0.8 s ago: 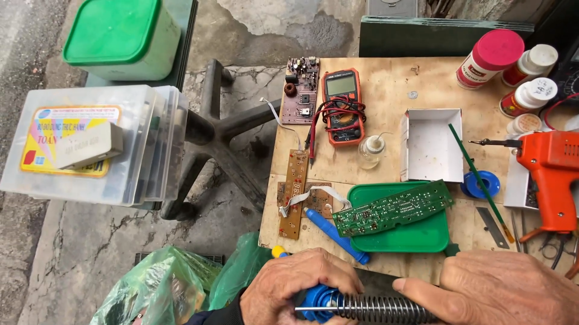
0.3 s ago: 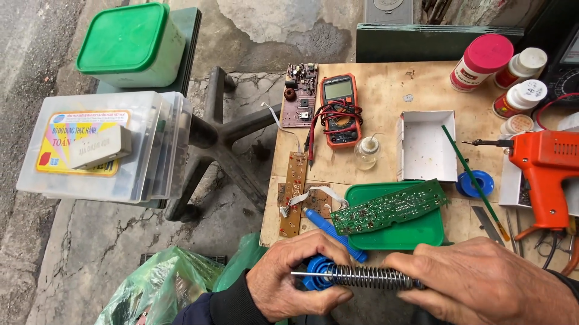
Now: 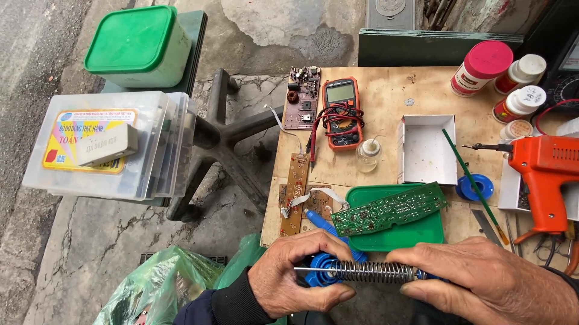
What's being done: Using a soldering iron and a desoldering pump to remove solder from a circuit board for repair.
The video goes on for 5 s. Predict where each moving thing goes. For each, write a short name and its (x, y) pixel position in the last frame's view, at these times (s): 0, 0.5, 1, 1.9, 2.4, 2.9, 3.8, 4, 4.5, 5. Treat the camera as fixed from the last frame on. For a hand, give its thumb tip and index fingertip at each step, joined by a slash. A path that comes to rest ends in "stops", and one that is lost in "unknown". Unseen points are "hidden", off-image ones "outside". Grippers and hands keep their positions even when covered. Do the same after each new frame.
blue desoldering pump housing: (321, 270) (322, 255) (322, 253) (334, 237) (349, 237) (351, 236) (352, 230) (349, 236) (358, 257) (364, 287)
pump plunger rod with metal spring: (373, 272) (374, 254) (373, 252) (383, 235) (396, 239) (408, 236) (407, 235) (399, 235) (405, 257) (413, 279)
left hand: (353, 294)/(350, 268) (349, 274)/(352, 251) (353, 263)/(346, 251) (364, 238)/(353, 241) (381, 236)/(373, 257) (390, 238)/(377, 262) (387, 235)/(382, 250) (381, 232)/(375, 256) (398, 268)/(389, 263) outside/(403, 274)
right hand: (412, 294)/(388, 254) (413, 274)/(388, 243) (399, 275)/(384, 239) (405, 257)/(398, 233) (434, 259)/(398, 243) (459, 239)/(414, 246) (442, 229)/(405, 255) (430, 231)/(426, 262) (420, 274)/(423, 284) (424, 295)/(408, 290)

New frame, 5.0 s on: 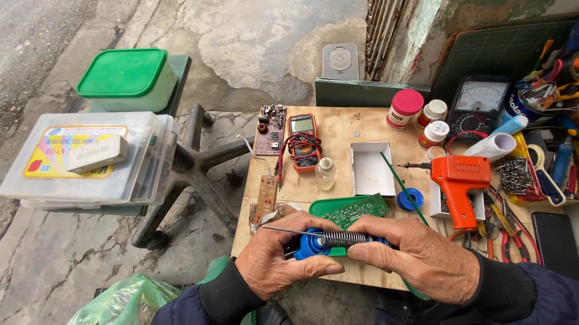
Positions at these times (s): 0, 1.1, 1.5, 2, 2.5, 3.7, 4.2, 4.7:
blue desoldering pump housing: (310, 244) (310, 242) (314, 237) (317, 236) (314, 239) (325, 228) (324, 237) (325, 237)
pump plunger rod with metal spring: (346, 238) (342, 244) (345, 231) (347, 229) (348, 234) (354, 223) (356, 234) (361, 235)
left hand: (337, 267)/(339, 235) (331, 269)/(339, 224) (334, 259)/(336, 225) (338, 256)/(335, 242) (344, 252)/(336, 228) (353, 250)/(333, 217) (348, 258)/(331, 234) (348, 261)/(333, 235)
right hand: (353, 250)/(346, 254) (352, 263)/(343, 242) (352, 244)/(338, 227) (350, 238)/(339, 229) (351, 247)/(344, 233) (345, 231)/(344, 236) (354, 244)/(346, 233) (361, 245)/(351, 245)

